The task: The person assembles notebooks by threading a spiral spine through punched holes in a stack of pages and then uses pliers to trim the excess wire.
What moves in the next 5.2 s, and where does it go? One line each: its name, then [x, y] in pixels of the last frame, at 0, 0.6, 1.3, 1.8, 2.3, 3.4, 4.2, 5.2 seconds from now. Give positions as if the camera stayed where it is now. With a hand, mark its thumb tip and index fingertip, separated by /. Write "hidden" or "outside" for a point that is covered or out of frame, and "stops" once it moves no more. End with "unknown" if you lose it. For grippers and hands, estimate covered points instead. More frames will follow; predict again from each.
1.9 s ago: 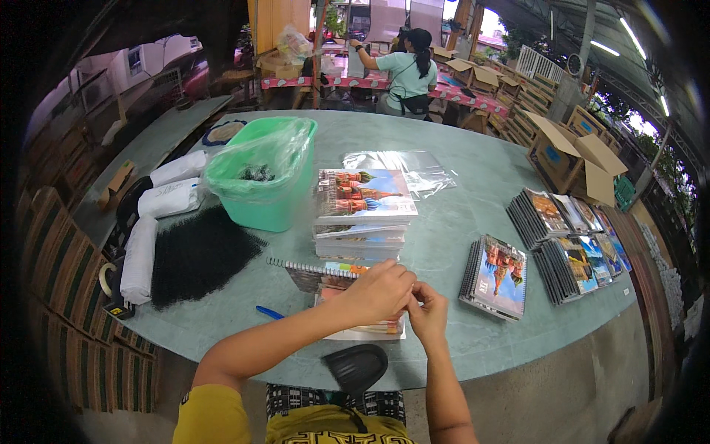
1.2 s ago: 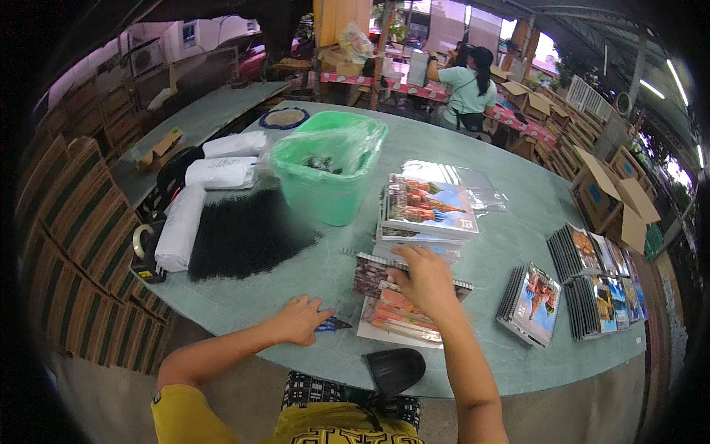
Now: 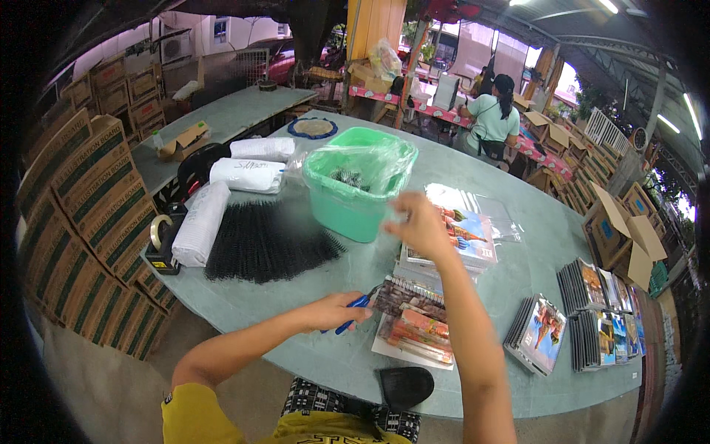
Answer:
blue-handled cutting pliers: [356, 307] [360, 318] [349, 312] [347, 313] [347, 314] [339, 313] stops
spiral notebook with cathedral cover: [413, 300] [575, 279] [544, 333] stops
notebook with cathedral cover: [461, 231] [461, 231] [461, 231] [461, 231] [461, 232] [461, 234] [461, 231] [464, 285]
left hand: [371, 315]/[369, 305] [349, 330]/[351, 310] [345, 323]/[337, 302] [345, 328]/[339, 306] [346, 324]/[341, 305] [403, 264]/[400, 252] [417, 252]/[411, 240] [429, 286]/[427, 261]
right hand: [389, 234]/[396, 212] [588, 283]/[599, 272] [515, 294]/[524, 289] [420, 255]/[409, 238] [426, 245]/[414, 230] [431, 249]/[416, 238] [432, 249]/[420, 235] [493, 321]/[500, 301]

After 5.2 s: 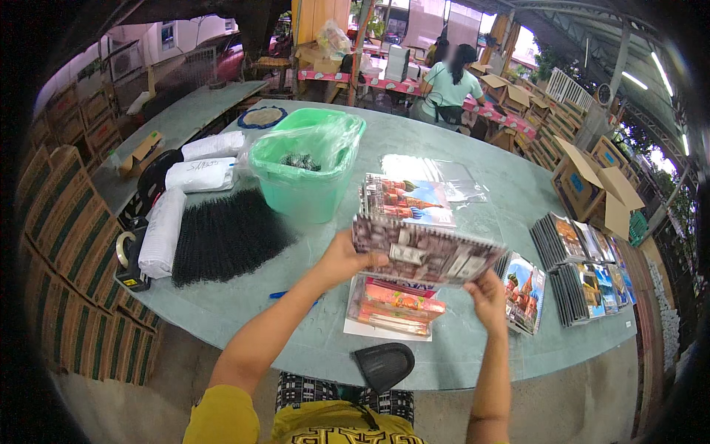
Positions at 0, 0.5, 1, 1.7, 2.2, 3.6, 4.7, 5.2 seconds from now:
blue-handled cutting pliers: [295, 297] [295, 297] [295, 297] [295, 297] [295, 297] [295, 297] [330, 306] [314, 315]
notebook with cathedral cover: [426, 253] [403, 277] [407, 283] [409, 291] [414, 280] [410, 276] stops
punched notebook pages with cover: [428, 249] [404, 271] [406, 276] [410, 286] [410, 260] stops
black spiral coil: hidden hidden hidden [182, 227] [314, 287] [320, 273] [310, 269] [298, 273]
left hand: [387, 259]/[384, 233] [361, 244]/[363, 232] [213, 246]/[203, 257] [199, 222]/[196, 215] [325, 276]/[330, 268] [340, 275]/[341, 262] [308, 330]/[329, 303] [305, 329]/[312, 303]
right hand: [465, 287]/[469, 265] [450, 271]/[452, 261] [466, 257]/[458, 269] [372, 299]/[362, 282] [347, 276]/[363, 275] [365, 276]/[358, 260] [355, 267]/[362, 255] [353, 268]/[360, 257]

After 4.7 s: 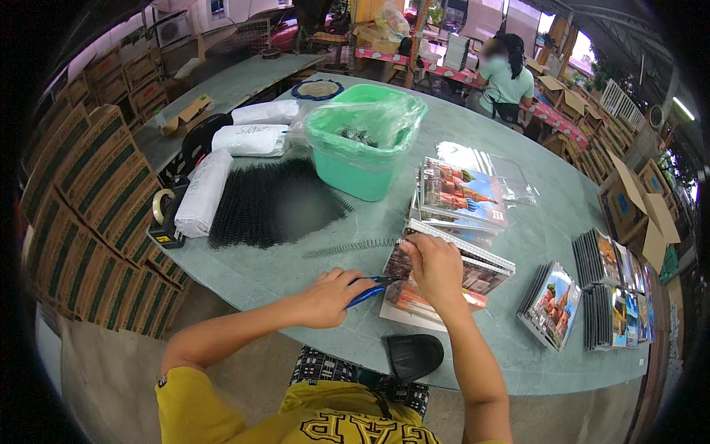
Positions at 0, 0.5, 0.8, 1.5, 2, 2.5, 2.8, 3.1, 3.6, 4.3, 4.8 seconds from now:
blue-handled cutting pliers: [369, 287] [351, 295] [382, 258] [389, 252] [383, 250] [352, 288] stops
black rubber pad: [414, 356] [414, 356] [414, 356] [414, 356] [414, 356] [419, 358] [389, 246] [392, 240] [408, 253] [408, 311] [426, 317]
notebook with cathedral cover: [457, 270] [454, 269] [462, 270] [463, 270] [462, 268] [460, 271] [444, 268] [442, 269] [443, 273] [439, 271] [436, 266]
black spiral coil: [355, 246] [343, 249] [369, 235] [361, 213] [362, 217] [360, 230] [309, 240] [323, 240] [352, 240] [393, 239] [409, 242]
left hand: [341, 309]/[368, 284] [338, 307]/[350, 281] [369, 277]/[374, 244] [372, 268]/[375, 231] [369, 267]/[366, 245] [413, 351]/[416, 327] [376, 241]/[365, 217] [382, 259]/[392, 241] [387, 250]/[390, 229] [415, 278]/[431, 263] [433, 293]/[447, 281]
right hand: [403, 251]/[412, 239] [401, 252]/[410, 241] [403, 253]/[411, 243] [404, 252]/[414, 242] [407, 247]/[417, 238] [403, 251]/[410, 238] [452, 272]/[456, 265] [450, 271]/[451, 265] [451, 275]/[451, 268] [475, 282]/[479, 270] [478, 277]/[477, 273]

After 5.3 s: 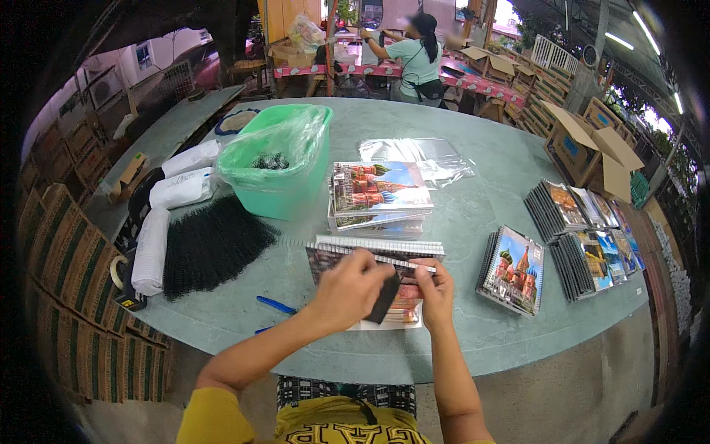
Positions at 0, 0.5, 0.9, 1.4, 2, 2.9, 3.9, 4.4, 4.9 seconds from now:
blue-handled cutting pliers: [280, 312] [280, 312] [280, 312] [280, 312] [280, 312] [286, 294] [290, 289] [290, 292] [266, 275]
black rubber pad: [382, 297] [416, 301] [384, 346] stops
notebook with cathedral cover: [369, 269] [373, 270] [385, 275] [386, 275] [366, 271] [363, 279] [369, 273] [363, 275] [364, 277]
black spiral coil: [337, 251] [352, 255] [358, 265] [359, 265] [359, 252] [370, 260] [383, 263] [378, 267] [378, 266]
left hand: [374, 283]/[383, 267] [406, 296]/[414, 279] [388, 288]/[387, 272] [387, 278]/[389, 263] [431, 283]/[437, 270] [304, 304]/[311, 290] [304, 299]/[312, 290] [303, 296]/[310, 292] [291, 282]/[293, 279]
right hand: [421, 268]/[410, 265] [439, 267]/[413, 267] [412, 282]/[412, 268] [413, 276]/[410, 269] [417, 277]/[412, 270] [317, 266]/[309, 249] [317, 266]/[322, 253] stops

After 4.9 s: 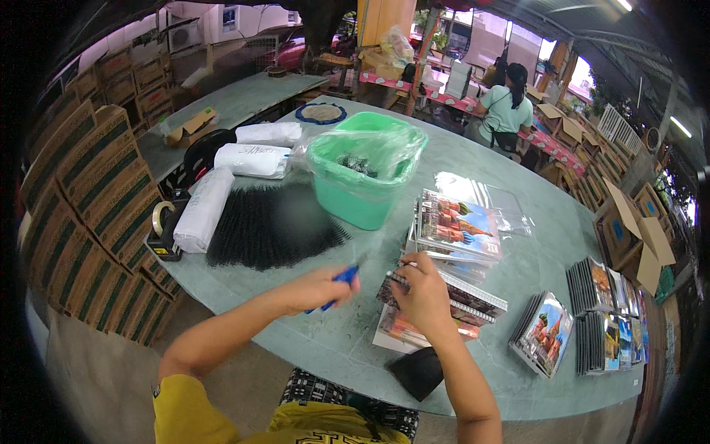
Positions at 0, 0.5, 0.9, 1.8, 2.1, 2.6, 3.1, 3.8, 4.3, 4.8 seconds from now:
blue-handled cutting pliers: [345, 279] [383, 124] [342, 291] [331, 301] [314, 298] stops
notebook with cathedral cover: [444, 306] [443, 299] [553, 263] [548, 333] stops
punched notebook pages with cover: [463, 296] [463, 296] [463, 296] [463, 296] [433, 306] [430, 312] [427, 311] [446, 313] [448, 307] [448, 304]
black spiral coil: [444, 297] [441, 307] [589, 262] [528, 323] stops
black spiral coil: hidden hidden hidden hidden hidden hidden hidden [217, 210] [234, 177] [372, 279]
left hand: [361, 291]/[360, 288] [390, 145]/[375, 128] [324, 300]/[322, 281] [312, 286]/[305, 271] [242, 247]/[230, 245] [234, 240]/[221, 237] [216, 234]/[210, 237] [221, 221]/[215, 223] [240, 164]/[246, 162] [396, 288]/[395, 276]
right hand: [392, 286]/[398, 278] [432, 313]/[436, 306] [576, 278]/[585, 268] [545, 348]/[556, 337] [499, 295]/[493, 292] [505, 301]/[491, 300] [449, 303]/[459, 280] [404, 328]/[403, 304] [414, 318]/[408, 300] [414, 316]/[410, 294]

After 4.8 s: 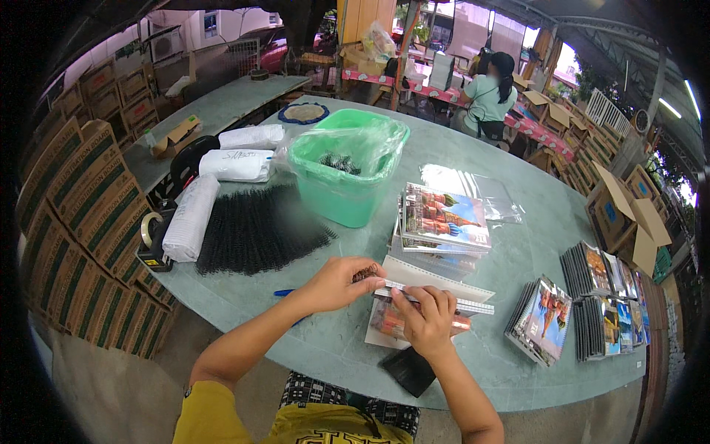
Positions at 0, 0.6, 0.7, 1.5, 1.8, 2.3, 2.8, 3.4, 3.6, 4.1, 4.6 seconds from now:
blue-handled cutting pliers: [291, 297] [291, 297] [291, 297] [291, 297] [291, 297] [291, 297] [291, 297] [291, 297] [291, 297] [291, 297] [311, 305]
black spiral coil: [357, 277] [340, 292] [338, 295] [339, 304] [355, 304] [356, 283] [363, 275] [356, 273] [340, 273] [347, 280] [329, 285]
left hand: [382, 285]/[381, 273] [385, 278]/[384, 274] [385, 279]/[384, 275] [383, 289]/[382, 265] [379, 304]/[375, 273] [378, 281]/[373, 275] [379, 279]/[372, 272] unknown
right hand: [403, 313]/[397, 290] [398, 312]/[395, 291] [398, 313]/[394, 292] [398, 310]/[398, 290] [401, 294]/[404, 274] [389, 280]/[394, 271] [395, 284]/[393, 274] [386, 275]/[393, 270] [387, 279]/[393, 271] [389, 286]/[393, 272] [389, 282]/[398, 275]

